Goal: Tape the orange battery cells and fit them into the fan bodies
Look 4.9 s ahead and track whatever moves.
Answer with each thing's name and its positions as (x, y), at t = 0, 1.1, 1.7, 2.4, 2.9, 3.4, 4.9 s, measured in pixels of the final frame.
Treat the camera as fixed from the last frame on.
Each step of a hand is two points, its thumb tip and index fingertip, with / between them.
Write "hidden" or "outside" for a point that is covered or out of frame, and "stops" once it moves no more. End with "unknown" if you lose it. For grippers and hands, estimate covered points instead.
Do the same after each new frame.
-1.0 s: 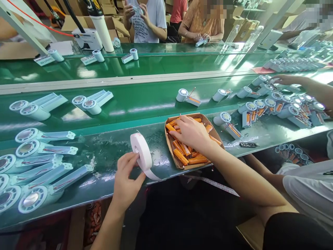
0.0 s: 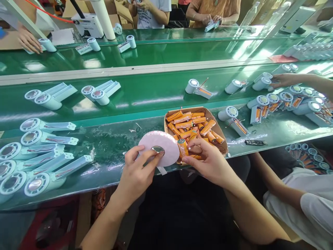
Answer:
white tape roll: (159, 149) (168, 153) (129, 144) (129, 144) (129, 144) (129, 144) (129, 139)
orange battery cell: (183, 149) (203, 148) (274, 147) (252, 70) (180, 85) hidden (199, 90)
light blue fan body: (106, 93) (106, 93) (106, 93) (166, 97) (168, 95) (169, 96) (196, 83)
left hand: (150, 159)/(165, 152) (174, 168)/(178, 155) (124, 124)/(121, 115) (155, 101)/(160, 102) (165, 94)/(165, 97) (173, 95)/(169, 94) (135, 154)/(130, 142)
right hand: (181, 157)/(184, 147) (200, 146)/(197, 140) (254, 143)/(256, 137) (213, 103)/(213, 88) (175, 96)/(173, 89) (171, 107)/(169, 101) (174, 118)/(182, 123)

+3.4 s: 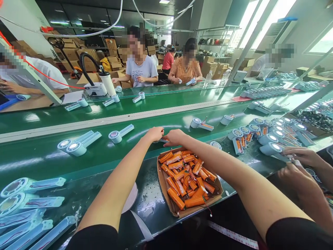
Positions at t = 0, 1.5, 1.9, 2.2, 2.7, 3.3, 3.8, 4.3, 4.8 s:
white tape roll: (129, 197) (124, 190) (135, 193) (145, 189) (144, 188) (148, 183) (155, 190) (118, 198) (108, 197)
orange battery cell: hidden hidden hidden (168, 168) hidden hidden hidden (284, 162) (292, 190)
light blue fan body: (161, 140) (196, 138) stops
light blue fan body: (120, 133) (120, 133) (120, 133) (120, 133) (120, 133) (120, 133) (120, 133) (120, 133) (152, 129)
left hand: (165, 136)/(162, 134) (130, 209)/(125, 194) (136, 213)/(135, 199) (142, 210)/(145, 197) (133, 209)/(150, 195) (138, 202)/(152, 192) (155, 208)/(163, 198) (130, 212)/(125, 199) (158, 130)/(155, 128)
right hand: (165, 146)/(163, 141) (168, 160)/(176, 163) (166, 154)/(171, 156) (163, 155)/(163, 155) (172, 188)/(160, 179) (174, 193)/(166, 172) (182, 190)/(178, 173) (269, 155)/(278, 153) (278, 181)/(289, 175)

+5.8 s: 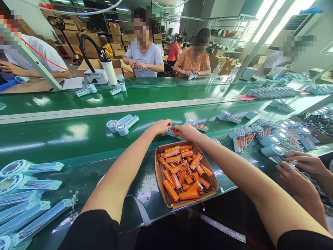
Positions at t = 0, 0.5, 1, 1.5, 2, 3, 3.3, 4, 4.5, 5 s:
white tape roll: (105, 183) (105, 183) (105, 183) (114, 184) (146, 181) (173, 204) (170, 201) (176, 211) (229, 182) (214, 179)
orange battery cell: (174, 131) (183, 134) (197, 138) stops
orange battery cell: hidden hidden hidden (184, 144) outside (209, 226) (199, 219) (222, 197) (247, 188) (251, 205)
light blue fan body: (170, 132) (173, 132) (221, 126) stops
left hand: (169, 127)/(170, 128) (171, 126)/(173, 127) (144, 164)/(144, 156) (115, 202)/(117, 189) (142, 196)/(148, 188) (160, 215)/(176, 211) (158, 212)/(173, 207) (172, 221)/(173, 210) (191, 207)/(191, 191) (206, 191)/(208, 173)
right hand: (175, 134)/(172, 131) (175, 134)/(172, 132) (173, 153)/(177, 152) (187, 146)/(186, 140) outside (197, 223)/(203, 212) (195, 230)/(192, 202) (223, 204)/(233, 186) (240, 193)/(253, 180) (252, 211)/(259, 190)

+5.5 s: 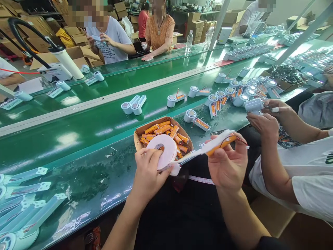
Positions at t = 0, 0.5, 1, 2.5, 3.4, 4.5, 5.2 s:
white tape roll: (161, 151) (165, 161) (167, 165) (85, 155) (85, 155) hidden (112, 157)
orange battery cell: (221, 144) (206, 145) (195, 150) (179, 101) hidden (132, 104) (132, 104)
light blue fan body: (138, 106) (138, 106) (138, 106) (162, 112) (163, 108) (112, 114) (112, 114)
left hand: (170, 163)/(164, 152) (176, 177)/(171, 162) (179, 186)/(180, 173) (162, 117)/(163, 117) (169, 108)/(168, 109) unknown
right hand: (214, 149)/(230, 136) (199, 148)/(217, 139) (194, 148)/(210, 139) (178, 104)/(181, 98) (167, 118)/(167, 114) (188, 159)/(185, 169) (167, 148)/(170, 148)

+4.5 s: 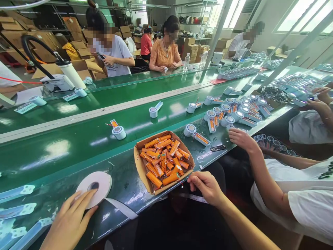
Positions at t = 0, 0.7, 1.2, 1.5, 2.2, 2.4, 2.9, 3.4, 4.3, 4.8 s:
white tape roll: hidden (116, 178) (142, 181) (145, 181) (157, 180) (155, 180) (161, 191) (97, 191) stops
orange battery cell: hidden (175, 149) (183, 153) (183, 159) (180, 182) (178, 178) (186, 165) (216, 166) (215, 169) (219, 169)
light blue fan body: (155, 110) (155, 110) (155, 110) (155, 110) (155, 110) (155, 110) (155, 110) (155, 110) (176, 100) (160, 108)
right hand: (192, 178)/(188, 188) (170, 165)/(173, 164) (181, 149)/(181, 143) (187, 150)/(186, 142) (173, 177)/(163, 160) (171, 184)/(169, 176) (193, 159)/(191, 152) (216, 165)/(214, 159) (216, 168)/(215, 162) (221, 167)/(218, 161)

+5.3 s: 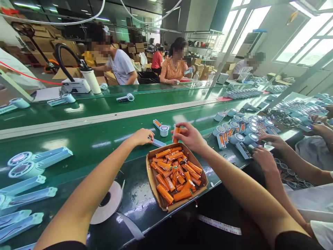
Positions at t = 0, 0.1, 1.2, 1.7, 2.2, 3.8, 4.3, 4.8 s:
orange battery cell: (176, 134) (169, 133) hidden (170, 140) hidden (166, 124) stops
light blue fan body: (154, 142) (154, 141) (160, 139) (164, 139) (166, 139) (144, 137) stops
left hand: (150, 142)/(152, 143) (151, 142)/(153, 143) (159, 134)/(162, 134) (162, 135)/(164, 134) (165, 134)/(166, 134) (107, 230)/(107, 209) unknown
right hand: (173, 135)/(175, 128) (165, 134)/(166, 126) (162, 145)/(162, 142) (165, 138)/(165, 139) (166, 142)/(167, 140) unknown

